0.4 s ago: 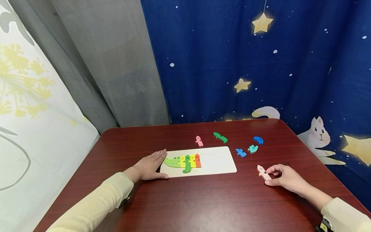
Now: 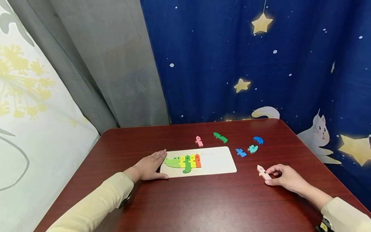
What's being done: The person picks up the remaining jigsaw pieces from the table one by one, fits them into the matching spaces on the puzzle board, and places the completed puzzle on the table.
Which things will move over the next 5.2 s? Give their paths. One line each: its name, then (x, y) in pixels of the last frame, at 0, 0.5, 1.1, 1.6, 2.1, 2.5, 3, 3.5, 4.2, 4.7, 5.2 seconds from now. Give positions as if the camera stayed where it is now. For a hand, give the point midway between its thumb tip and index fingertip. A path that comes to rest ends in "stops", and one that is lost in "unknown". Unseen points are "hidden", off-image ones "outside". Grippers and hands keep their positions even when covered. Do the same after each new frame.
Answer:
pale pink puzzle piece: (264, 173) (265, 171) (264, 169) (262, 165) (256, 160) (252, 157) (244, 155) (233, 154) (223, 153) (217, 152) (211, 154)
right hand: (263, 179) (264, 178) (263, 175) (261, 170) (255, 165) (251, 161) (243, 159) (232, 159) (221, 158) (214, 157) (209, 159)

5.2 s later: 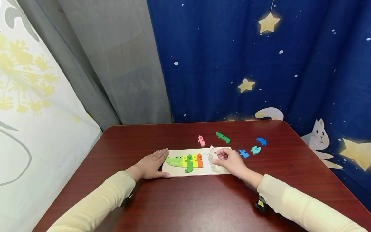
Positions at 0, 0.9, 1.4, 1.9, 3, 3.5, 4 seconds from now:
pale pink puzzle piece: (214, 154) (207, 157) (206, 158) stops
right hand: (211, 159) (204, 161) (203, 162) (202, 163) stops

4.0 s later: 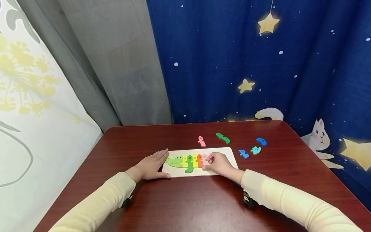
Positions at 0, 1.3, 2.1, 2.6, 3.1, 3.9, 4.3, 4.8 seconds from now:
right hand: (202, 166) (203, 164) (203, 158) (202, 151) (201, 144) stops

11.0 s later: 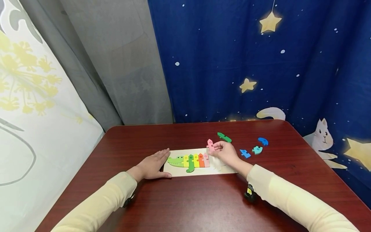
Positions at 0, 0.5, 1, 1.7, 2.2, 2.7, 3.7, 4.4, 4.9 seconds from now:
bright pink puzzle piece: (211, 146) (213, 150) (213, 154) (212, 156) (211, 158) stops
right hand: (208, 150) (209, 155) (210, 159) (210, 161) stops

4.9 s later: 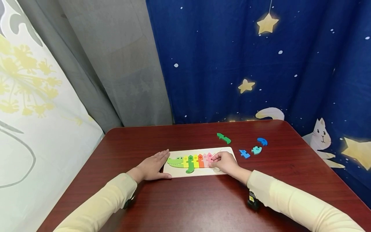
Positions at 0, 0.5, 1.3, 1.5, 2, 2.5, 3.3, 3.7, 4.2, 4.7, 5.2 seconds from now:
right hand: (208, 164) (209, 159) (216, 147) (218, 144) (223, 138) (225, 135) (225, 137) (225, 139) (224, 140) stops

